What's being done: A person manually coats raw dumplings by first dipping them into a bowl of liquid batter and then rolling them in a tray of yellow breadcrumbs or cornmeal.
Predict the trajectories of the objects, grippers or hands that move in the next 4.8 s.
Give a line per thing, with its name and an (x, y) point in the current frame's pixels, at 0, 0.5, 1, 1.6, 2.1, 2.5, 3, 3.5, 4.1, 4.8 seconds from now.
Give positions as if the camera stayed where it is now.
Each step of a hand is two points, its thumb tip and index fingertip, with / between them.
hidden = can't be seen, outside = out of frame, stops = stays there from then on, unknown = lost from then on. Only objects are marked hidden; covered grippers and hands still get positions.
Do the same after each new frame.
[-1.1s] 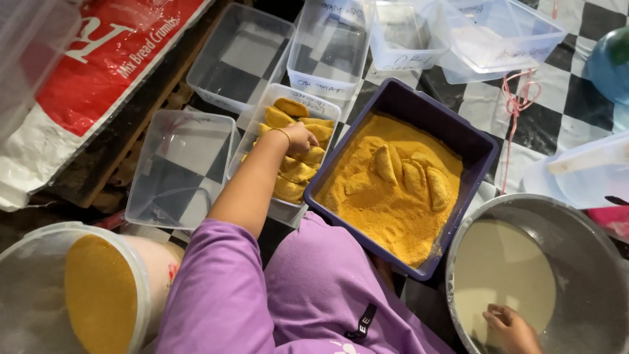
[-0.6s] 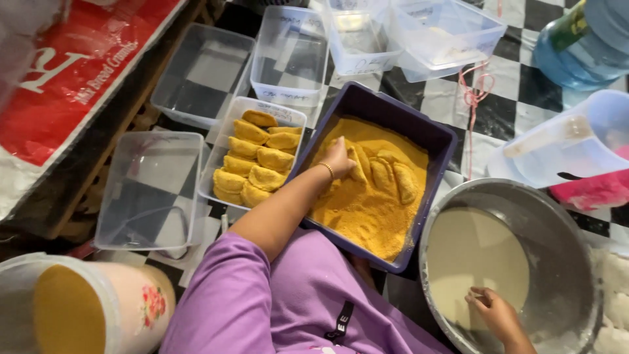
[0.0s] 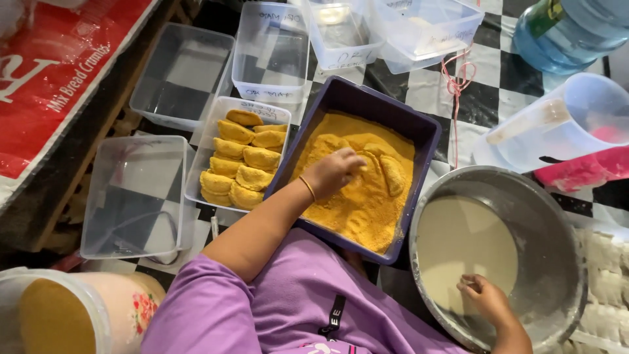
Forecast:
breaded yellow dumpling: (362, 163) (260, 119) (273, 132) (270, 137) stops
breaded yellow dumpling: hidden hidden hidden hidden (337, 162) (329, 155) (267, 111) (274, 120) stops
left hand: (353, 173)/(359, 164) (260, 125)/(252, 109) (268, 138)/(261, 126) (327, 185)/(319, 167) (330, 168)/(336, 158) (318, 161)/(327, 147) (264, 114)/(255, 104) (268, 120)/(265, 112) (273, 107)/(276, 103) (361, 169)/(365, 162)

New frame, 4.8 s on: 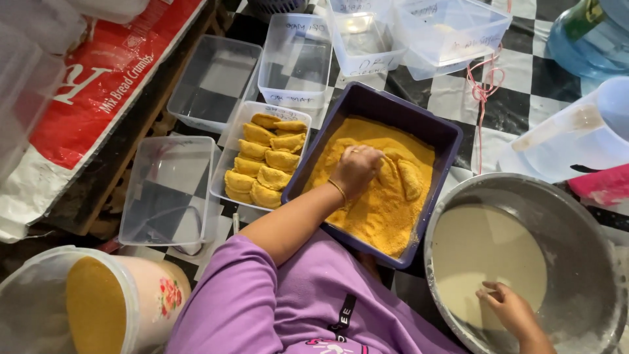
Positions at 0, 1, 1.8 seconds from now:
breaded yellow dumpling: (368, 165) (230, 174) (259, 113)
left hand: (378, 168)/(382, 161) (230, 176)/(226, 166) (276, 122)/(283, 118)

